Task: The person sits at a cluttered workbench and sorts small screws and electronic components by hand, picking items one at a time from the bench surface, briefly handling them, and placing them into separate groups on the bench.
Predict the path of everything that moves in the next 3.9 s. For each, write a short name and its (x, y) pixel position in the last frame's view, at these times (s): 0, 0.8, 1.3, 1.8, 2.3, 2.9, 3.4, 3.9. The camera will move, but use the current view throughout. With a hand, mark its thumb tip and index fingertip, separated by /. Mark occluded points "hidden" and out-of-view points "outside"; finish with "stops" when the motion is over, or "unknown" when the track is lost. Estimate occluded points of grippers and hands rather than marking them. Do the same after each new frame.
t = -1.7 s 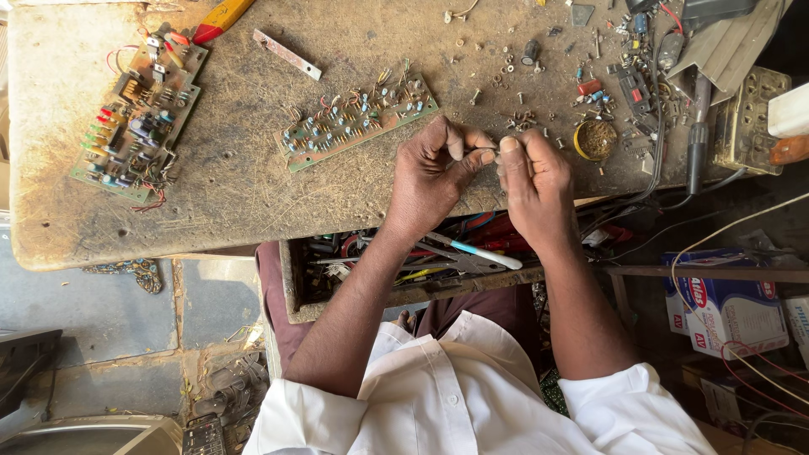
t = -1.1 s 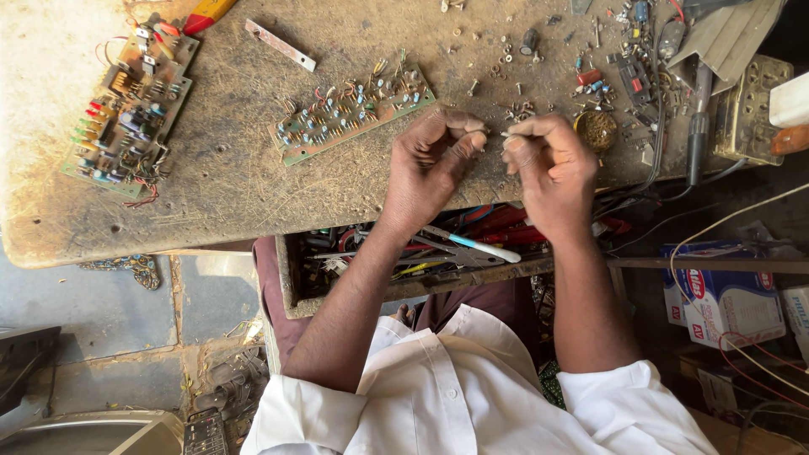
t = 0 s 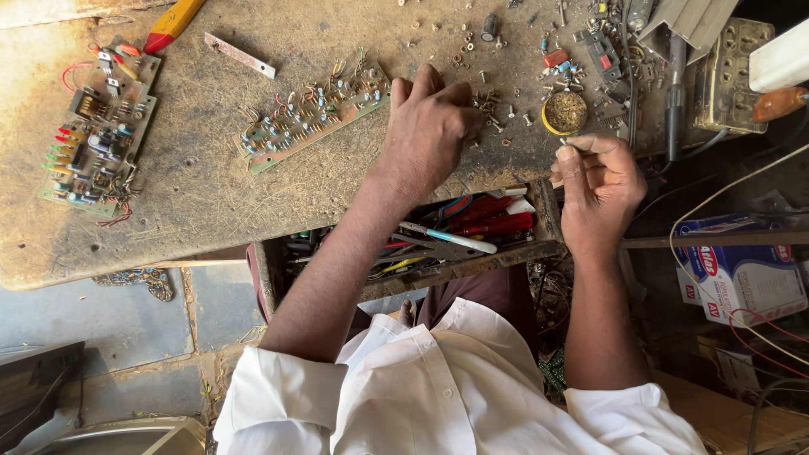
small silver screw: (562, 140) (480, 131) (455, 120) (445, 115) (447, 122) (456, 138) (459, 142) (462, 146)
left hand: (463, 128)/(474, 132) (453, 126)/(446, 124) (444, 125)/(440, 108) (428, 120)/(426, 100) (438, 130)/(435, 113) (445, 146)/(441, 125) (444, 150)/(443, 130) (445, 153)/(443, 136)
right hand: (564, 150)/(574, 145) (486, 142)/(488, 129) (459, 129)/(461, 118) (451, 122)/(453, 112) (455, 127)/(457, 121) (466, 130)/(470, 154) (468, 127)/(469, 162) (467, 122)/(469, 161)

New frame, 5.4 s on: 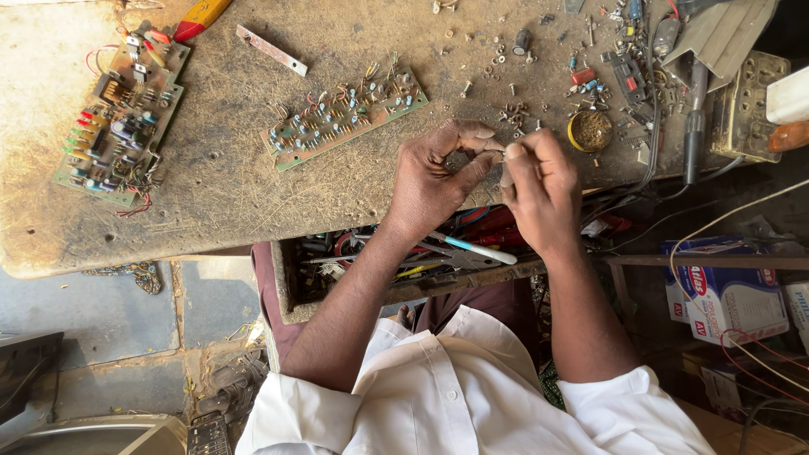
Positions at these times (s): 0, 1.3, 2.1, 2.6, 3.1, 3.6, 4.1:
left hand: (491, 159)/(488, 138) (492, 162)/(489, 139) (457, 126)/(448, 101) (464, 126)/(459, 107) (495, 164)/(489, 146) (479, 125)/(479, 122) (455, 121)/(457, 110)
right hand: (517, 145)/(513, 170) (510, 149)/(509, 168) (562, 123)/(572, 110) (516, 135)/(529, 134) (520, 137)/(531, 132) (518, 140)/(527, 132) (527, 122)/(537, 117)

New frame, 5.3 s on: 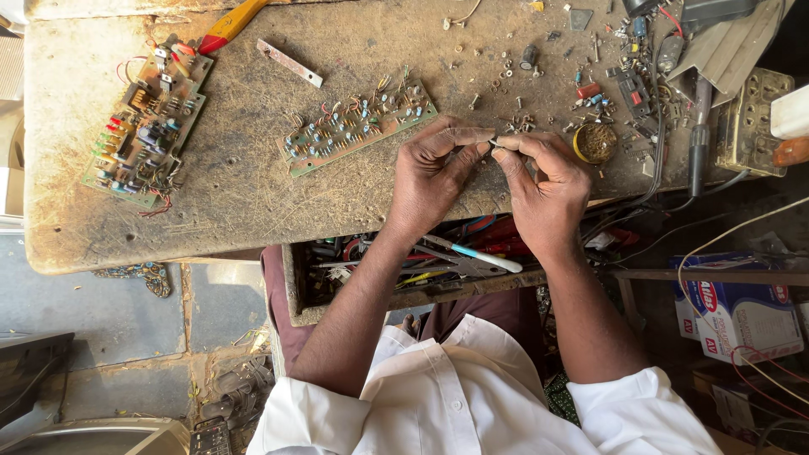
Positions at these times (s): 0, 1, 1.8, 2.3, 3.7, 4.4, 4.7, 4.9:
small dark screw: (492, 143) (502, 152) stops
right hand: (499, 150)/(504, 140) (509, 159)/(513, 148) (515, 152)/(508, 153) (505, 158)/(505, 152) (502, 161)/(505, 156) (508, 156)/(508, 146) stops

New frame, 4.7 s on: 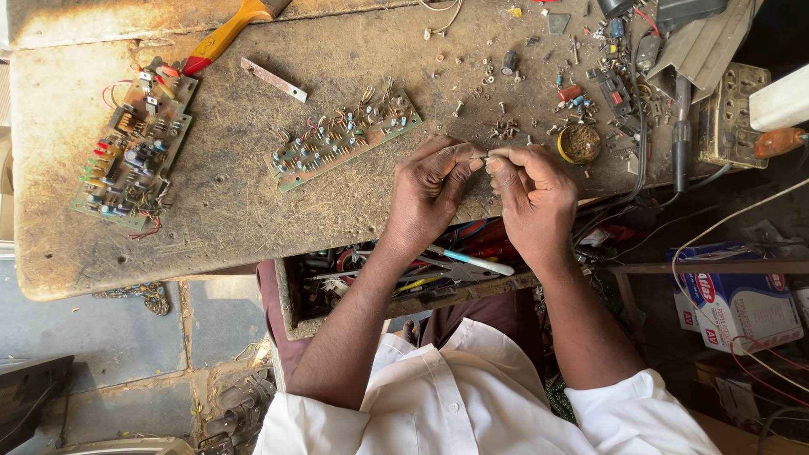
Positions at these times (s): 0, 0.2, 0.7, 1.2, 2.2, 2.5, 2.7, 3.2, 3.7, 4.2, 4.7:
left hand: (472, 163)/(475, 152) (471, 162)/(473, 151) (473, 167)/(476, 153) (474, 169)/(478, 155) (475, 170)/(481, 154) (476, 168)/(479, 156) (479, 173)/(483, 157) (478, 173)/(481, 159) (479, 175)/(481, 158) (482, 178)/(483, 159) (467, 161)/(473, 141)
right hand: (493, 160)/(494, 155) (492, 161)/(492, 159) (494, 156)/(491, 186) (493, 158)/(494, 177) (493, 154)/(498, 178) (490, 163)/(492, 174) (493, 160)/(492, 186) (496, 162)/(497, 180) (497, 162)/(497, 182) (499, 156)/(495, 191) (523, 151)/(525, 157)

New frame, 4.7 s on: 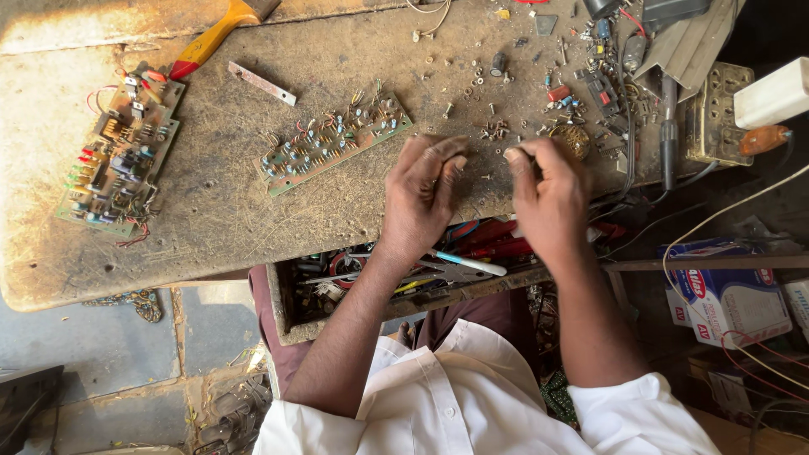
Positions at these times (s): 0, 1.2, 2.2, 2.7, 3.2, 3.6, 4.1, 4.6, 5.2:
small metal screw: hidden hidden hidden (559, 123) hidden hidden hidden hidden (514, 131)
left hand: (458, 162)/(464, 142) (411, 136)/(404, 109) (409, 131)/(407, 113) (415, 135)/(409, 120) (418, 138)/(414, 125) (424, 129)/(420, 116) (456, 74)/(456, 72) (456, 84)/(461, 83) (503, 118)/(507, 112)
right hand: (513, 151)/(516, 157) (520, 130)/(523, 118) (494, 133)/(493, 126) (561, 133)/(565, 119) (509, 143)/(515, 128) (509, 128)/(512, 121) (518, 130)/(524, 123) (519, 129)/(519, 115) (520, 135)/(525, 125)

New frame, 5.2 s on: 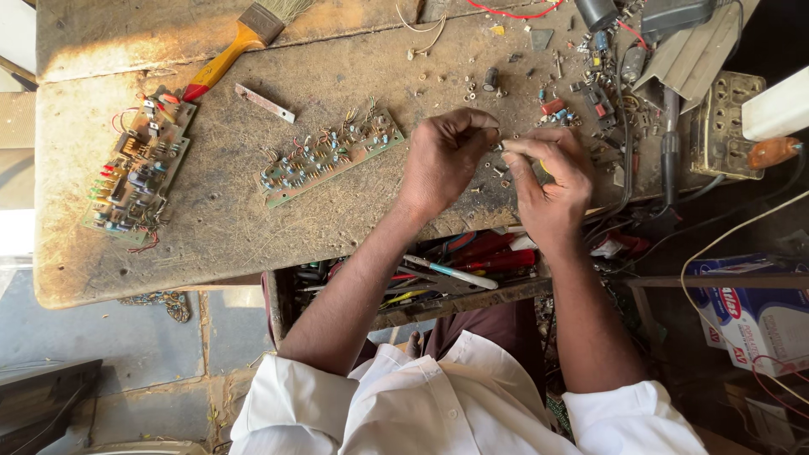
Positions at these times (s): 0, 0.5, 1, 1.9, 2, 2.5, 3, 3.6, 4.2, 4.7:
small metal screw: (501, 148) (502, 144) (520, 139) stops
left hand: (492, 134)/(497, 128) (495, 147)/(502, 137) (467, 107)/(475, 105) (453, 95)/(455, 97) (465, 98)/(457, 91) (479, 95)/(467, 87) (479, 96)/(465, 93) (495, 91)/(477, 66) (491, 95)/(472, 91) (456, 84)/(466, 90)
right hand: (508, 151)/(511, 142) (506, 149)/(512, 138) (521, 144)/(529, 140) stops

